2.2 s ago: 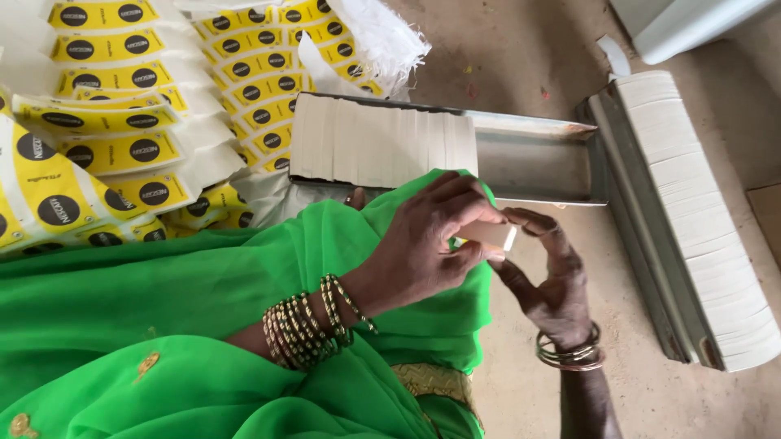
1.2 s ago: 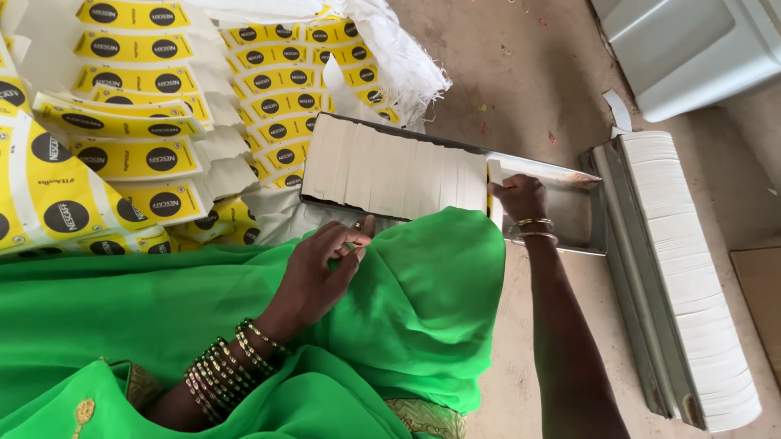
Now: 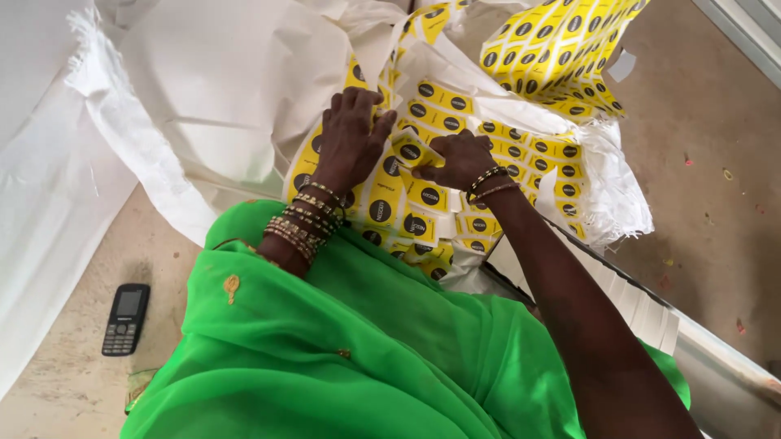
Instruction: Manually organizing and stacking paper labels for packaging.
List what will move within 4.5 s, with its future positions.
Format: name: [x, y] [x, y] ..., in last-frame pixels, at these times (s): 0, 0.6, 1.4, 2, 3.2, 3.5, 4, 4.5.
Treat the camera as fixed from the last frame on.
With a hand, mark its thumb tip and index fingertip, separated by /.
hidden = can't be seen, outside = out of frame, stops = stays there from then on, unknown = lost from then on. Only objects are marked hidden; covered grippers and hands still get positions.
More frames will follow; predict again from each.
stack of yellow Nescafe labels: [415, 152] [412, 140] [475, 126] [512, 282] outside outside outside outside
left hand: [391, 115]/[381, 100] [393, 114]/[383, 101] [386, 106]/[381, 92] [455, 275]/[452, 258] outside/[710, 378] [700, 435]/[715, 397] [654, 427]/[708, 408] outside/[725, 419]
right hand: [415, 179]/[433, 159] [404, 160]/[427, 139] [464, 142]/[482, 133] [516, 258]/[505, 239] outside outside outside outside

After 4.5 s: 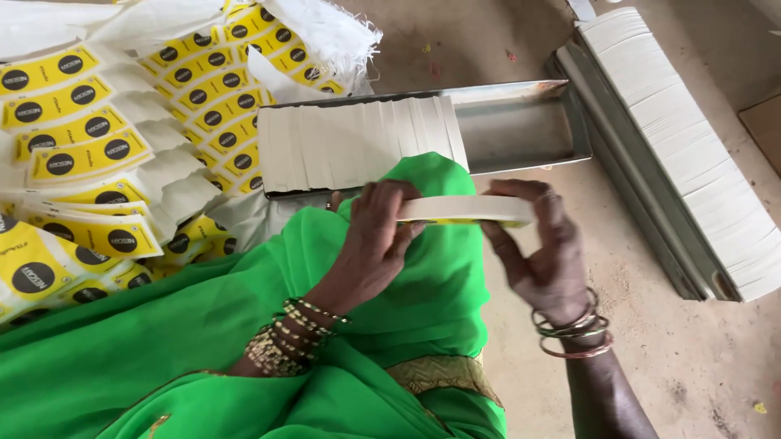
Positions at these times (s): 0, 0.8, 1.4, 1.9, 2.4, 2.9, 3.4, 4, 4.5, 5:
stack of yellow Nescafe labels: [464, 210] [473, 231] [485, 184] [487, 133] [466, 131] hidden hidden hidden hidden hidden
stack of yellow Nescafe labels: hidden hidden hidden [90, 224] [90, 224] [90, 224] [90, 224] [65, 186] [107, 165] [187, 113]
left hand: [424, 227]/[418, 200] [479, 241]/[477, 218] [458, 207]/[441, 162] [408, 256]/[414, 235] [403, 256]/[410, 235] [411, 266]/[417, 241] [236, 284]/[224, 270] outside outside outside
right hand: [480, 224]/[499, 186] [474, 242]/[485, 206] [504, 213]/[516, 187] [490, 131]/[503, 124] [460, 128]/[475, 133] [482, 147]/[509, 146] [149, 203]/[139, 145] [87, 204]/[72, 173] [98, 157]/[101, 133] [173, 115]/[183, 104]

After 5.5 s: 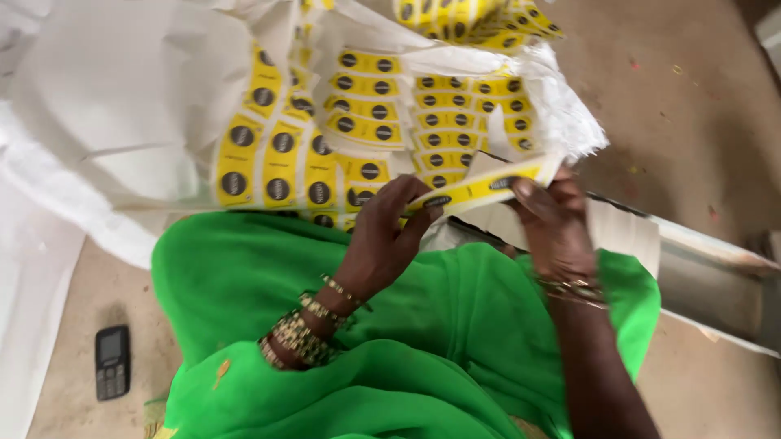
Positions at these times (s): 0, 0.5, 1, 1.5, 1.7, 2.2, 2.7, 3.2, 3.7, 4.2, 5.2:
stack of yellow Nescafe labels: [478, 189] [603, 307] [576, 301] [568, 307] [570, 304] [618, 305] [722, 271] [636, 257] [631, 244] hidden hidden
left hand: [438, 208]/[427, 201] [580, 299]/[588, 273] [525, 297]/[529, 281] [528, 281]/[530, 271] [536, 276]/[535, 272] [585, 293]/[589, 274] [589, 258]/[593, 215] [508, 252]/[513, 231] [393, 223]/[396, 200] [311, 106]/[308, 101] [332, 158]/[317, 164]
right hand: [521, 187]/[527, 167] [609, 324]/[631, 311] [618, 309]/[654, 300] [599, 319]/[621, 312] [597, 319]/[615, 303] [654, 339]/[672, 329] [732, 289]/[735, 291] [638, 257]/[641, 261] [628, 250]/[644, 249] [363, 211]/[368, 151] [345, 205]/[334, 175]

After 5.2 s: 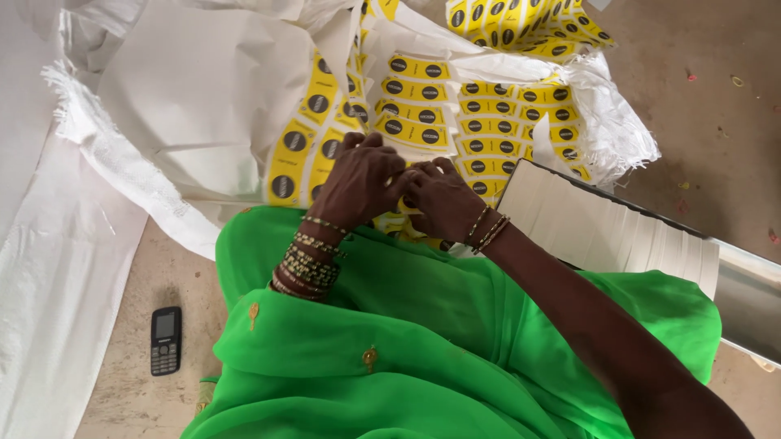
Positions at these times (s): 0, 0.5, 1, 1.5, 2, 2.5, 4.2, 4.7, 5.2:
thick stack of yellow Nescafe labels: hidden hidden hidden hidden hidden hidden [509, 236] [719, 263] [597, 289]
left hand: [414, 179]/[398, 183] [392, 175]/[372, 184] [375, 161]/[371, 107] [374, 156]/[372, 116] [378, 150]/[367, 115] [380, 151]/[366, 113] [598, 297]/[616, 286] unknown
right hand: [415, 222]/[406, 191] [396, 190]/[395, 167] [389, 178]/[395, 173] [398, 184]/[400, 180] [423, 202]/[418, 182] [421, 183]/[410, 173] [530, 282]/[532, 255] [712, 278]/[703, 236] [611, 318]/[628, 288]

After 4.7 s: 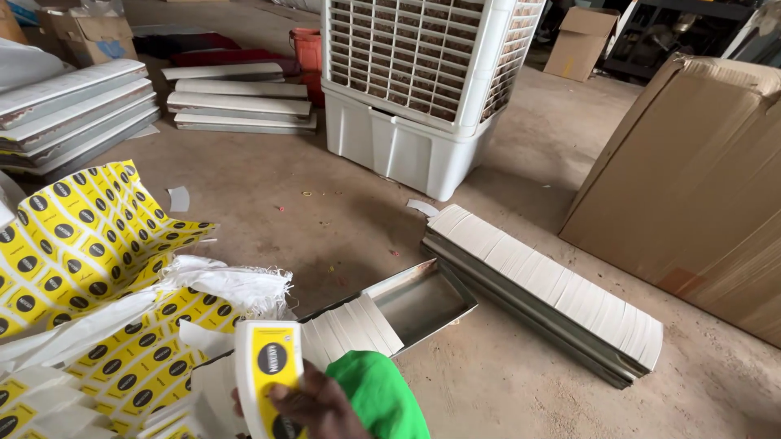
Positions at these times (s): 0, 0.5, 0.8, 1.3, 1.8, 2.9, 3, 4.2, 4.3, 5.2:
thick stack of yellow Nescafe labels: [271, 378] [286, 432] [397, 400] [371, 401] [366, 406] [364, 415] [367, 413] [356, 423] [349, 423] [365, 420]
right hand: [266, 397]/[255, 368] outside/[308, 403] [406, 417]/[401, 369] [398, 415]/[411, 358] [424, 416]/[441, 338] [391, 429]/[414, 356] [389, 431]/[412, 354] [394, 425]/[400, 359] [416, 411]/[404, 359] outside/[365, 374]

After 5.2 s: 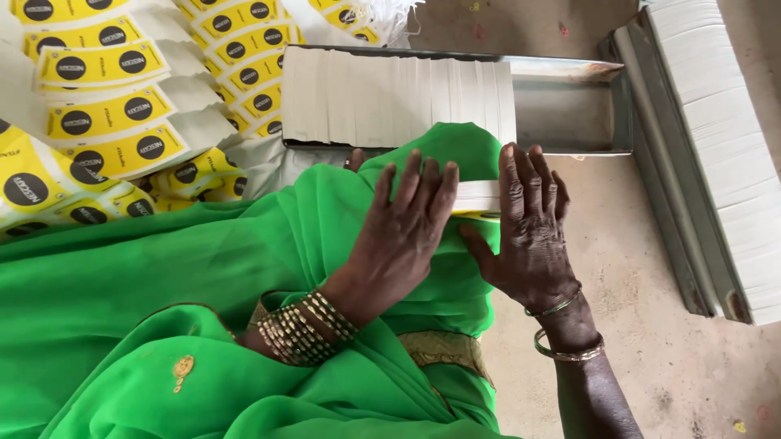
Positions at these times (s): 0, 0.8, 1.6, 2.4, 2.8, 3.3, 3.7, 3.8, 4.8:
thick stack of yellow Nescafe labels: [476, 199] [500, 196] [452, 193] [450, 194] [463, 197] [458, 200] [467, 200] [467, 197] [465, 187]
left hand: [430, 225]/[447, 169] [444, 207]/[442, 168] [430, 212]/[409, 144] [434, 225]/[396, 136] [421, 205]/[426, 172] [418, 210]/[420, 171] [417, 213]/[430, 176] [417, 210]/[427, 177] [422, 206]/[420, 165]
right hand: [462, 229]/[507, 154] [509, 217]/[553, 175] [472, 216]/[503, 160] [467, 213]/[489, 162] [523, 251]/[540, 176] [465, 224]/[548, 163] [478, 218]/[520, 161] [484, 218]/[536, 159] [533, 202]/[540, 180]

